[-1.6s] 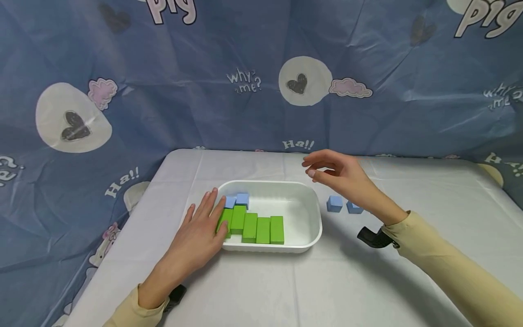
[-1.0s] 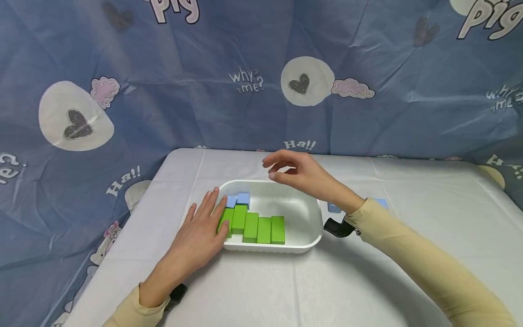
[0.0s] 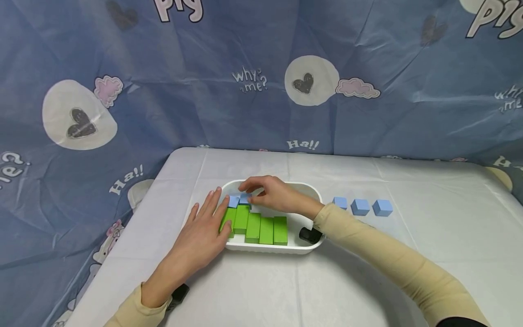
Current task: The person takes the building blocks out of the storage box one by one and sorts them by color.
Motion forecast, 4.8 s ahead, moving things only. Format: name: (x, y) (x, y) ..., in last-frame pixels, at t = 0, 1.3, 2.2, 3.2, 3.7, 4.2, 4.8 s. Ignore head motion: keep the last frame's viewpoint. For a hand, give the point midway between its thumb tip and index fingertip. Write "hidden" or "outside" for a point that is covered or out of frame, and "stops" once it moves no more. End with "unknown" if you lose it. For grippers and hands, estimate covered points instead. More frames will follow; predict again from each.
light blue cube: (245, 199) (246, 209) (243, 197) (271, 184) (294, 180) (319, 181) (351, 179)
right hand: (238, 196) (241, 209) (239, 197) (268, 184) (291, 180) (316, 179) (348, 178)

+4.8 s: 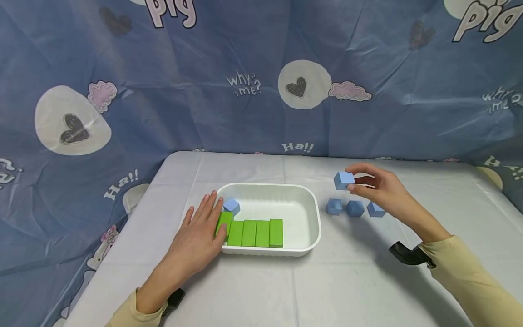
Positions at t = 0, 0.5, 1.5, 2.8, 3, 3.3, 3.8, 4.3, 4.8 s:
light blue cube: (344, 181) (369, 184) (398, 195) (399, 209) stops
right hand: (342, 180) (366, 183) (394, 194) (401, 203) (400, 198) (389, 192) (360, 188) (328, 192) (299, 197)

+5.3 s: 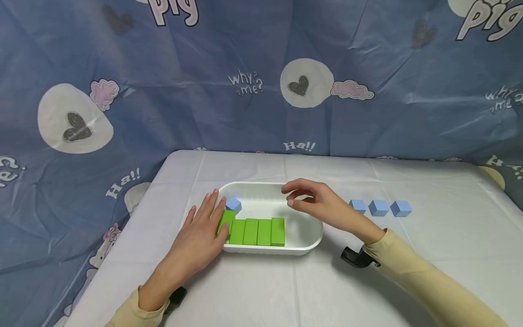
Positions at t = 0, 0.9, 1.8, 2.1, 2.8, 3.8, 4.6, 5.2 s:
light blue cube: (234, 205) (234, 205) (234, 205) (233, 206) (235, 209) (237, 203) (242, 193) (265, 189)
right hand: (280, 198) (248, 190) (230, 202) (228, 205) (230, 209) (233, 203) (238, 193) (261, 190)

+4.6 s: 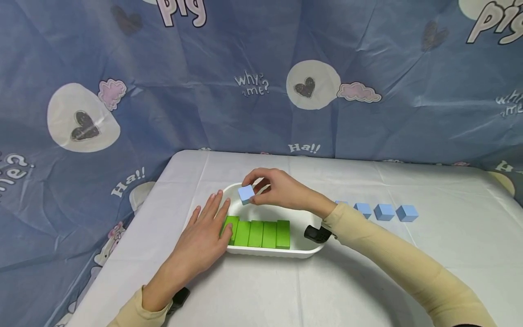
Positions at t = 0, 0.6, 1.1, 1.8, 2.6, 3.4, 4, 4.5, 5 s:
light blue cube: (247, 194) (271, 190) (293, 187) (332, 180) (382, 184) (421, 195) (435, 206) (434, 213) (435, 214)
right hand: (242, 195) (266, 192) (289, 186) (328, 178) (375, 181) (413, 193) (427, 202) (427, 209) (432, 206)

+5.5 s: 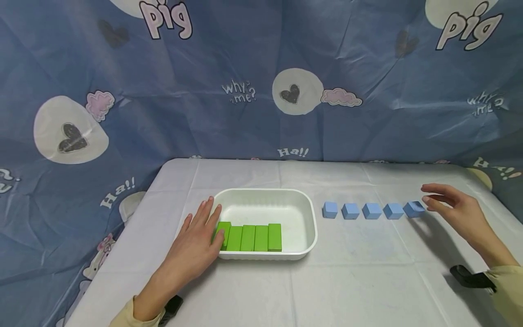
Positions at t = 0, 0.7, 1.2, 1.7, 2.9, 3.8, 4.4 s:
right hand: (416, 193) (383, 187) (353, 191) (327, 198) (265, 219) (265, 231) (269, 233)

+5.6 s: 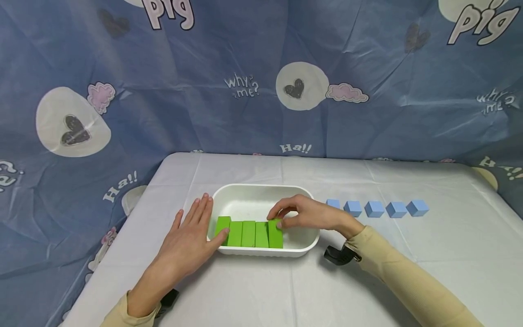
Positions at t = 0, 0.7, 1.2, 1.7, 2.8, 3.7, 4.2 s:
green rectangular block: (275, 233) (280, 214) (306, 207) (333, 220) (336, 243) stops
right hand: (268, 223) (276, 200) (303, 193) (327, 206) (329, 228) (320, 207) (298, 209)

